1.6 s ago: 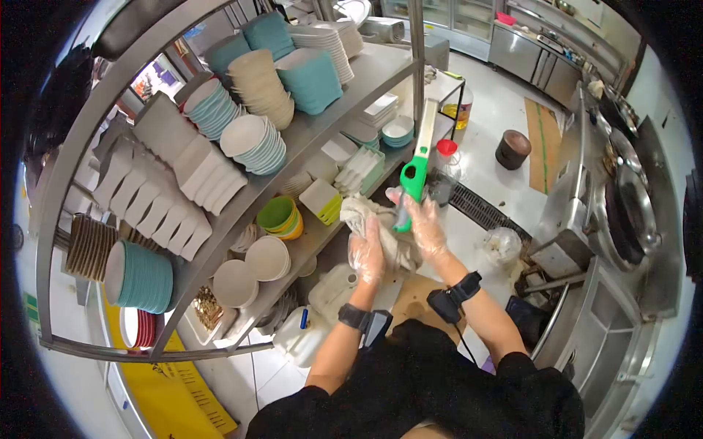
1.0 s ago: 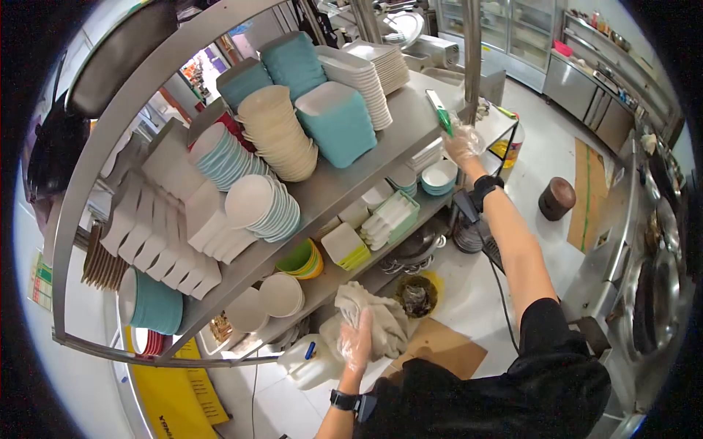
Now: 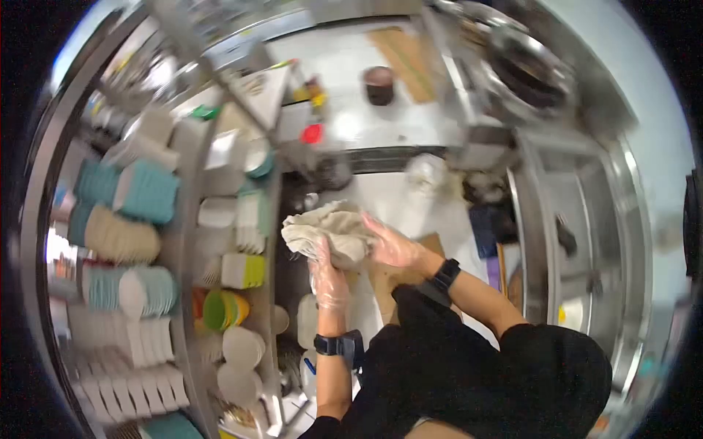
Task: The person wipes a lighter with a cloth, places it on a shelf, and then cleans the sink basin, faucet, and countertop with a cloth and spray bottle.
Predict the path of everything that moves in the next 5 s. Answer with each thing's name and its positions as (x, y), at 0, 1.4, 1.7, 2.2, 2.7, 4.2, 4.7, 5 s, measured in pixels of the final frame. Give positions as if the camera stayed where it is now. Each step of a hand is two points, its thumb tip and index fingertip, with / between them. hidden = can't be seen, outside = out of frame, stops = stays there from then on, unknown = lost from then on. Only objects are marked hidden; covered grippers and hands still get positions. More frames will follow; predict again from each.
beige cloth: (330, 233) (565, 270) (541, 214) (547, 142) (575, 155) (546, 158) (553, 169) (541, 161)
left hand: (321, 238)/(322, 225) (559, 280)/(567, 256) (538, 224)/(541, 205) (543, 151)/(551, 136) (567, 153)/(579, 153) (539, 173)/(538, 169) (548, 181)/(549, 176) (534, 168)/(534, 170)
right hand: (366, 218)/(345, 220) (577, 301)/(582, 293) (572, 295)/(573, 293) (573, 286)/(575, 295) (572, 287)/(575, 295) (582, 307)/(594, 306) (578, 315)/(587, 315) (574, 325)/(583, 325)

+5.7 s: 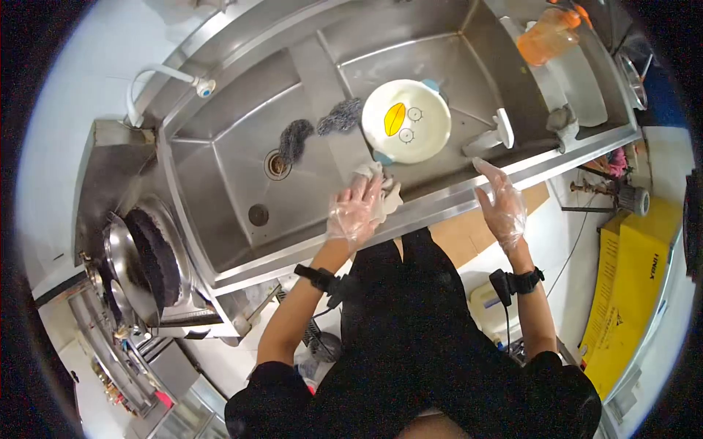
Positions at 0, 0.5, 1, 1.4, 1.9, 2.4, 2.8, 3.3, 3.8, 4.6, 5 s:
beige cloth: (377, 190) (382, 195) (369, 209) stops
gray scouring cloth: (561, 123) (563, 119) (538, 103) (425, 135) (293, 255) (282, 268) (370, 123) (314, 125) (290, 100) (303, 156) (306, 153)
orange soap pump bottle: (549, 38) (549, 38) (549, 38) (549, 38) (546, 34) (546, 38) (466, 65) (352, 125) (325, 125) (311, 115) (301, 129)
left hand: (378, 223)/(376, 178) (383, 219)/(374, 180) (468, 179)/(441, 139) (441, 143)/(438, 128) (318, 272)/(298, 259) (298, 284)/(273, 272) (361, 151)/(345, 122) (290, 130)/(277, 114) (271, 116)/(261, 94) (266, 178)/(275, 156) (258, 185)/(273, 157)
right hand: (479, 189)/(480, 164) (561, 132)/(580, 115) (553, 123)/(561, 106) (519, 126)/(518, 78) (572, 12)/(570, 5) (564, 11)/(562, 4) (494, 16)/outside (319, 112)/(322, 107) (305, 98)/(315, 89) (277, 93)/(289, 78) (297, 174)/(305, 144)

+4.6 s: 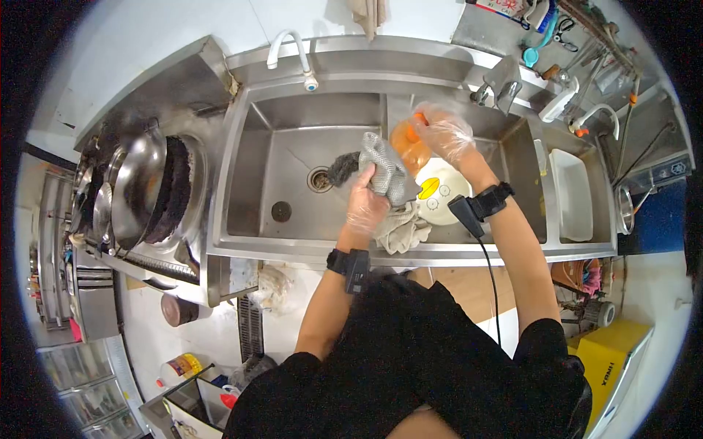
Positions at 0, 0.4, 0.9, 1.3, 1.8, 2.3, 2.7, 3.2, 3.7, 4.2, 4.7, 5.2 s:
gray scouring cloth: (386, 169) (397, 166) (425, 177) (435, 178) (441, 183) (427, 186) (436, 191) (445, 187) (429, 190) (435, 176) (428, 164) (433, 166)
left hand: (371, 163)/(380, 155) (375, 161)/(390, 152) (380, 173)/(411, 183) (409, 183)/(412, 182) (389, 167)/(404, 169) (400, 174)/(383, 162) (412, 195)/(410, 173) (434, 203)/(424, 189) (431, 191)/(424, 180) (430, 113)/(419, 110) (433, 112)/(425, 128) (431, 112)/(422, 119)
right hand: (413, 118)/(418, 115) (427, 161)/(426, 152) (449, 172)/(446, 172) (463, 175)/(457, 178) (479, 173)/(466, 168) (469, 191)/(470, 167) (469, 189)/(470, 179) (464, 183)/(450, 176) (469, 186)/(457, 172) (437, 169)/(437, 162) (431, 158)/(428, 148) (437, 163)/(432, 154)

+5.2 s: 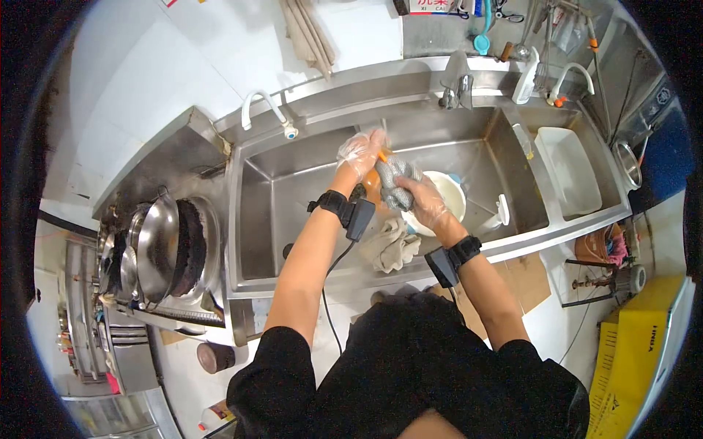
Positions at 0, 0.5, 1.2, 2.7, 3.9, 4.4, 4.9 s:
gray scouring cloth: (394, 182) (390, 205) (309, 255) (285, 278) (269, 279) (262, 282) (265, 271)
left hand: (382, 134)/(381, 142) (387, 194)/(375, 190) (300, 254)/(311, 252) (237, 275)/(229, 263) (233, 269)/(230, 261) stops
right hand: (396, 179)/(393, 172) (392, 205)/(394, 196) (314, 255)/(311, 243) (294, 280)/(288, 282) (272, 282)/(268, 283) (267, 280)/(263, 282) (264, 273)/(267, 270)

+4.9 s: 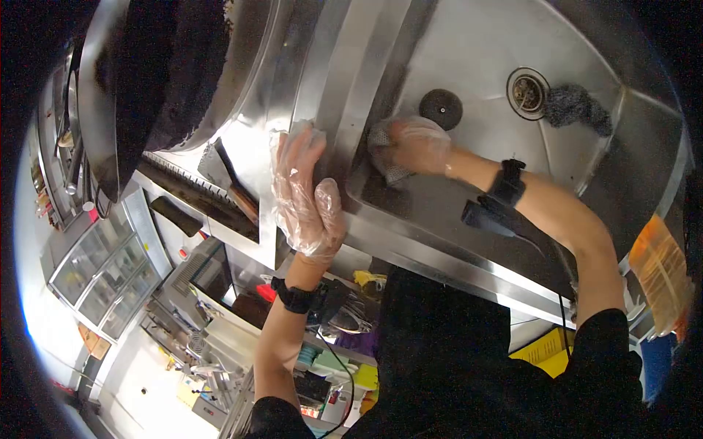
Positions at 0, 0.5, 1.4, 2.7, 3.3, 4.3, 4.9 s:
gray scouring cloth: (389, 148) (393, 138) (391, 140) (397, 114) (407, 90) (544, 261) (537, 218)
left hand: (329, 175)/(319, 139) (328, 175)/(321, 140) (327, 174)/(321, 140) (331, 173)/(322, 140) (328, 171)/(323, 139) (545, 249)/(549, 229) (553, 221)/(539, 181)
right hand: (388, 157)/(391, 144) (391, 138)/(392, 136) (387, 137)/(394, 122) (397, 113)/(398, 98) (398, 81)/(400, 77) (562, 246)/(546, 232) (543, 237)/(547, 217)

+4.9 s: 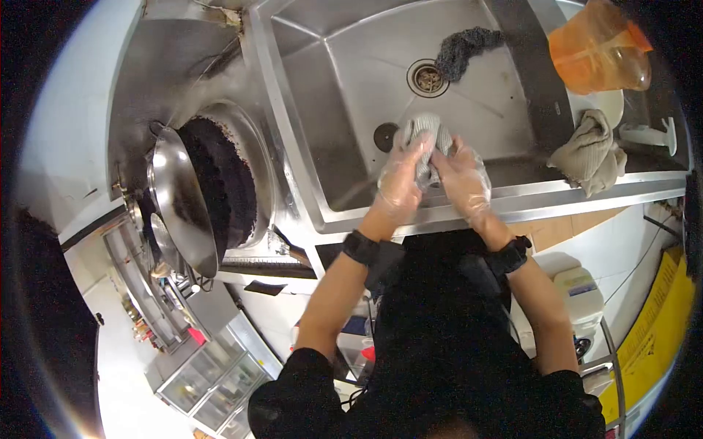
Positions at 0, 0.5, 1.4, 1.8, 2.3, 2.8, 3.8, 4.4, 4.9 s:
gray scouring cloth: (424, 145) (302, 111) (331, 173) (303, 117) (310, 124) (428, 185) (411, 178) (476, 173) (436, 178)
left hand: (420, 136)/(416, 125) (280, 102)/(287, 94) (329, 166)/(329, 166) (301, 120)/(307, 115) (315, 131)/(317, 129) (426, 193)/(437, 178) (406, 184)/(404, 182) (474, 177)/(473, 174) (442, 183)/(441, 181)
right hand: (433, 150)/(444, 138) (469, 153)/(472, 138) (468, 154)/(472, 146) (469, 155)/(472, 148) (497, 162)/(499, 154) (528, 178)/(528, 168) (526, 177)/(528, 171) (526, 182)/(528, 173) (525, 190)/(528, 180)

